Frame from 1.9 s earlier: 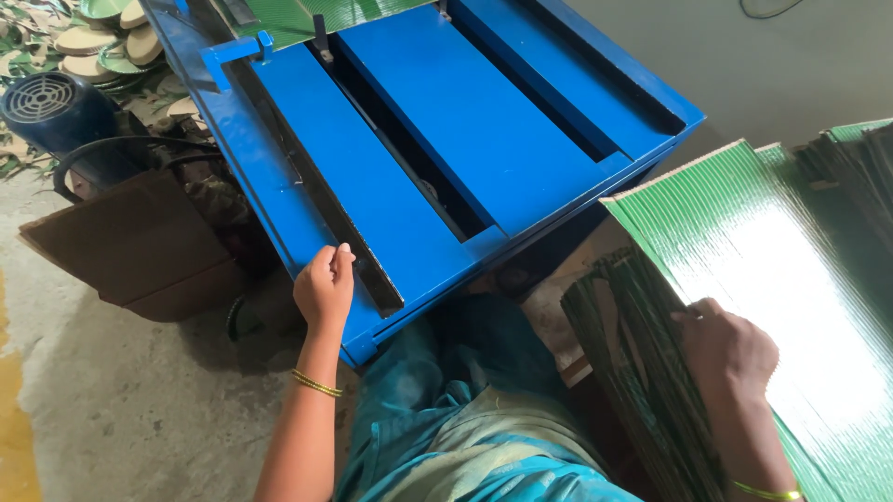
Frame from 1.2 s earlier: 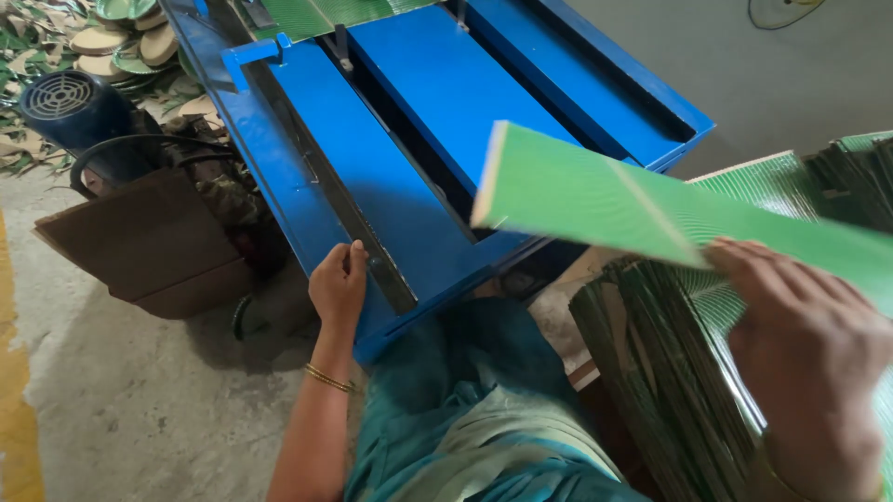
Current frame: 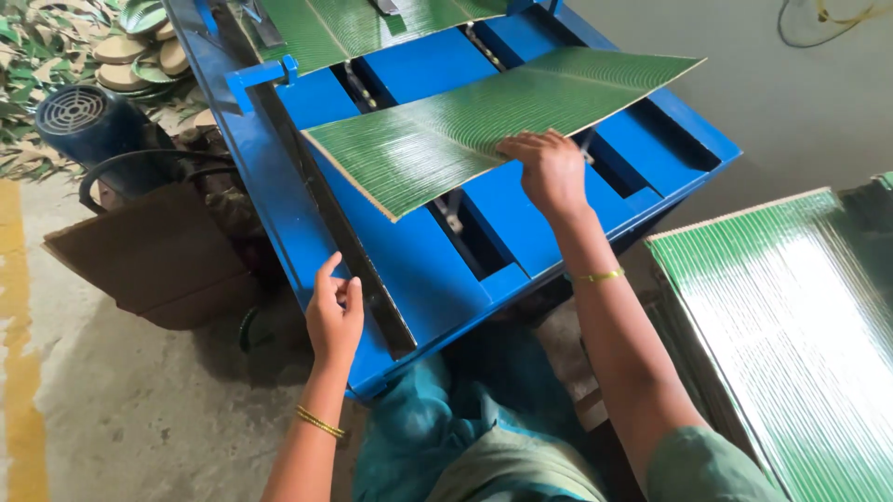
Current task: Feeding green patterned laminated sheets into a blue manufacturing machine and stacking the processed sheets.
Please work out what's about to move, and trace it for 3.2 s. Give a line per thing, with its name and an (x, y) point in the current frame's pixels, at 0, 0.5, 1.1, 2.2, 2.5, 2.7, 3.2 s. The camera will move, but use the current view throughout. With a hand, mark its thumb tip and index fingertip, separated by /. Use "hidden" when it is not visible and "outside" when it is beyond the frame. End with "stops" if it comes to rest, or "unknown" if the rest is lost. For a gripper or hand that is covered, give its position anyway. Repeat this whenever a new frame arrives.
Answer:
green leaf-patterned laminated sheet: (495, 123) (488, 142) (368, 51) stops
green leaf-patterned laminated sheet: (788, 342) (788, 342) (788, 342) (784, 352) (637, 371) (614, 357) (562, 294)
green leaf-patterned laminated sheet: hidden hidden hidden (766, 359) (640, 363) (640, 366) (686, 385)
left hand: (356, 279)/(338, 254) (357, 281)/(341, 255) (356, 279)/(345, 255) (357, 278)/(359, 267) (352, 280)/(389, 269) (374, 294)/(396, 289) (380, 330)/(384, 295)
right hand: (527, 159)/(503, 147) (513, 219)/(482, 197) (657, 314)/(714, 281) (698, 364)/(705, 384) (565, 448)/(567, 447) (539, 469)/(549, 459) (577, 421)/(565, 405)

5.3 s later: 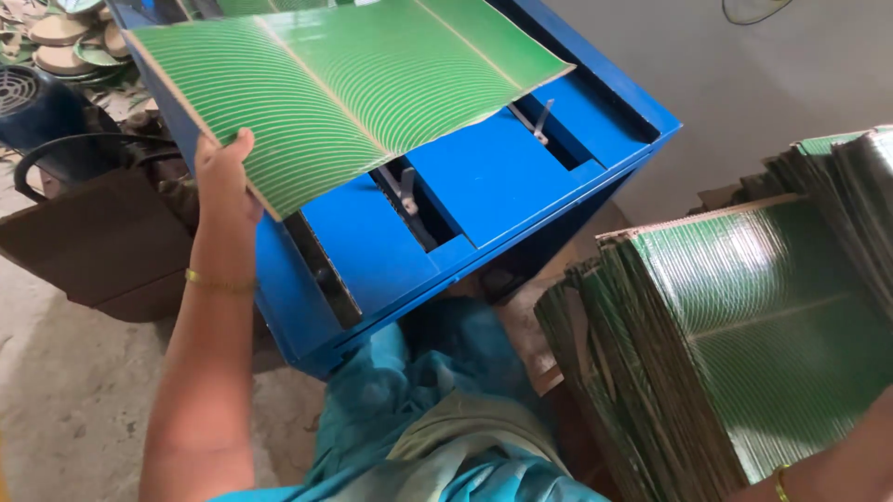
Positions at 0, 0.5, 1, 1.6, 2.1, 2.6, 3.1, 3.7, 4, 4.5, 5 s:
green leaf-patterned laminated sheet: (356, 84) (428, 119) (427, 127) (406, 83) stops
green leaf-patterned laminated sheet: hidden hidden (708, 162) (560, 166) (549, 68) (566, 36) (551, 170) (530, 174) (551, 158) (445, 77) (384, 87)
left hand: (246, 131)/(232, 106) (329, 157)/(267, 125) (359, 196)/(340, 163) (308, 278)/(277, 239) (276, 291)/(260, 247) (272, 290)/(258, 246) (268, 293)/(245, 256) (261, 300)/(232, 267) (267, 310)/(238, 278) (273, 312)/(255, 269) (270, 304)/(251, 267)

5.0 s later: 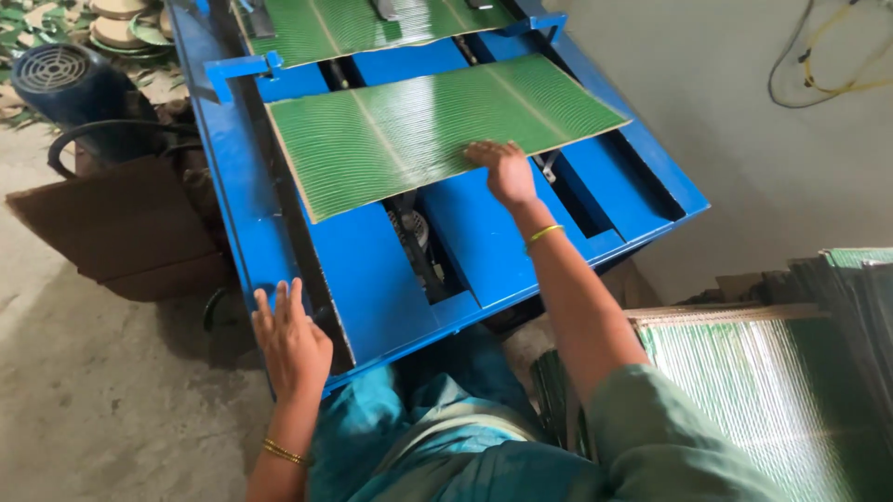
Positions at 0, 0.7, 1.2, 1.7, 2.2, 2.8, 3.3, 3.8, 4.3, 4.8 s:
green leaf-patterned laminated sheet: (446, 128) (465, 164) (405, 25) stops
green leaf-patterned laminated sheet: (760, 404) (760, 404) outside (773, 459) (687, 387) (383, 237) (433, 238) (464, 207) (529, 233) (476, 209)
left hand: (305, 319)/(293, 281) (317, 314)/(308, 279) (318, 316)/(317, 287) (557, 329)/(564, 303) (545, 359)/(547, 344) (255, 354)/(246, 329) (274, 315)/(275, 304) (308, 312)/(309, 293) (399, 331)/(406, 316) (320, 306)/(325, 284)
right hand: (493, 167)/(466, 152) (511, 239)/(493, 210) (734, 342)/(798, 323) (691, 318)/(739, 296) (568, 294)/(590, 250) (641, 268)/(695, 220) (713, 302)/(746, 280) (716, 300)/(756, 272) (541, 320)/(511, 280) (561, 232)/(537, 210)

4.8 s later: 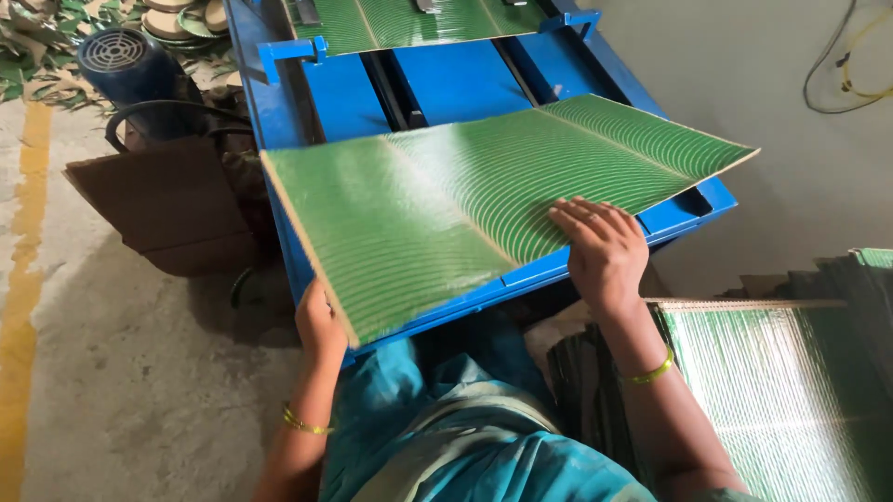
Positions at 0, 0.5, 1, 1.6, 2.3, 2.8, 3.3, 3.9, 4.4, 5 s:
green leaf-patterned laminated sheet: (495, 202) (473, 128) (480, 158) (406, 28) stops
green leaf-patterned laminated sheet: (774, 404) (774, 404) (774, 404) (824, 483) (742, 428) (622, 344) (481, 254) (518, 278) (511, 271) (526, 244)
left hand: (334, 294)/(339, 273) (331, 284)/(333, 274) (331, 281)/(334, 273) (337, 273)/(343, 267) (497, 309)/(497, 296) (410, 309)/(411, 289) (269, 356)/(292, 313) (323, 285)/(328, 276) stops
right hand: (575, 230)/(553, 208) (521, 161)/(500, 148) (508, 232)/(481, 200) (749, 332)/(781, 300) (637, 332)/(680, 300) (533, 359)/(558, 273) (504, 323)/(467, 287) (614, 309)/(589, 284) (593, 323)/(565, 285) (595, 290)/(579, 270)

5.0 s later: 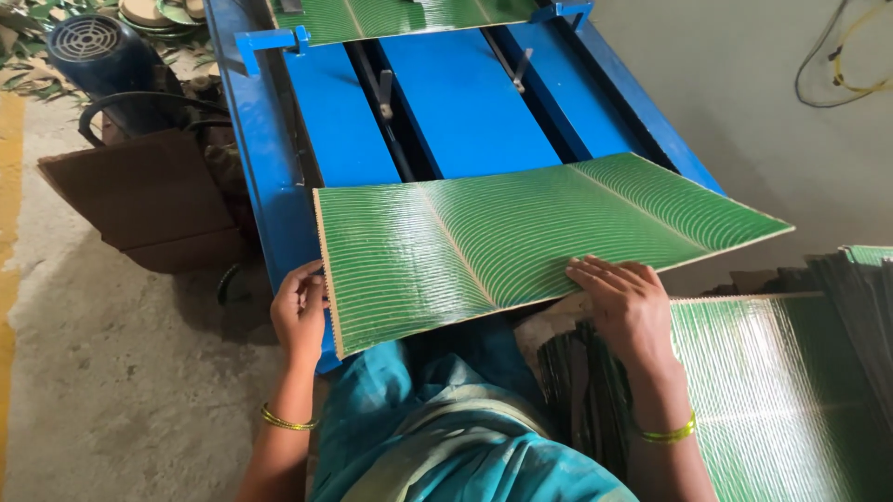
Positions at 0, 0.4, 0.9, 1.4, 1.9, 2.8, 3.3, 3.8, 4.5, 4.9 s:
green leaf-patterned laminated sheet: (530, 244) (581, 197) (469, 131) (483, 148) (410, 18) stops
green leaf-patterned laminated sheet: (767, 397) (767, 397) (767, 397) (767, 397) (767, 397) (820, 460) (833, 449) (780, 394) (603, 261) (579, 265)
left hand: (319, 278)/(323, 265) (322, 280)/(323, 266) (317, 279)/(321, 266) (323, 277)/(326, 265) (308, 271)/(310, 260) (403, 303)/(411, 299) (600, 332)/(611, 311) (534, 325)/(540, 308) (377, 329)/(384, 295) (407, 349)/(398, 288)
right hand: (590, 284)/(575, 264) (656, 224)/(628, 212) (524, 178)/(504, 164) (509, 218)/(493, 189) (554, 293)/(581, 246) (676, 258)/(724, 246) (638, 285)/(633, 279) (575, 289)/(574, 255) (595, 312)/(574, 265) (632, 302)/(619, 271)

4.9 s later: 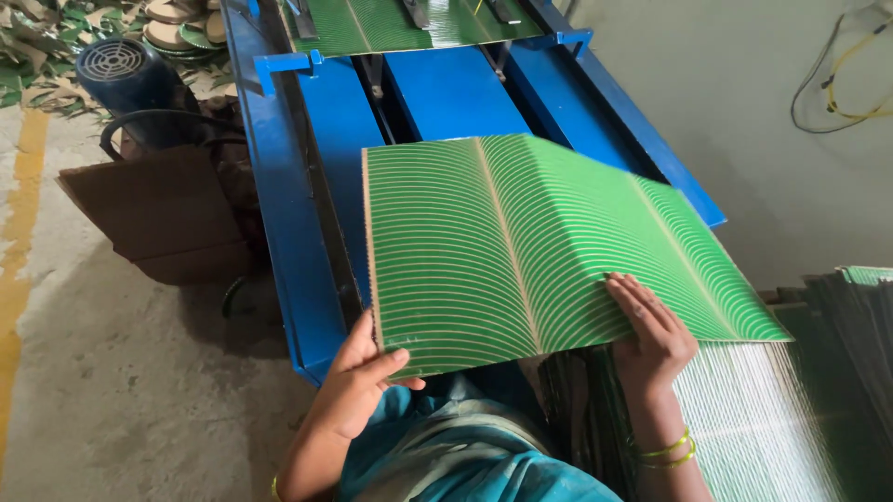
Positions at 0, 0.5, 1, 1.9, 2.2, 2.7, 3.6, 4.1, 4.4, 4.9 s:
green leaf-patterned laminated sheet: (558, 251) (561, 220) (478, 154) (471, 165) (423, 29) stops
green leaf-patterned laminated sheet: (760, 418) (760, 418) (760, 418) (760, 418) (760, 418) (788, 451) (647, 368) (522, 238) (522, 238) (530, 252)
left hand: (403, 349)/(396, 291) (397, 338)/(394, 281) (312, 293)/(303, 280) (307, 286)/(306, 281) (310, 287)/(309, 280) (315, 290)/(316, 284) (448, 303)/(474, 301) (311, 302)/(321, 284) (365, 320)/(371, 309) (321, 300)/(331, 288)
right hand: (621, 307)/(608, 277) (640, 277)/(622, 243) (544, 178)/(520, 159) (521, 255)/(511, 227) (630, 331)/(672, 306) (629, 334)/(635, 341) (470, 376)/(466, 331) (527, 314)/(497, 269) (567, 300)/(540, 258) (579, 303)/(557, 270)

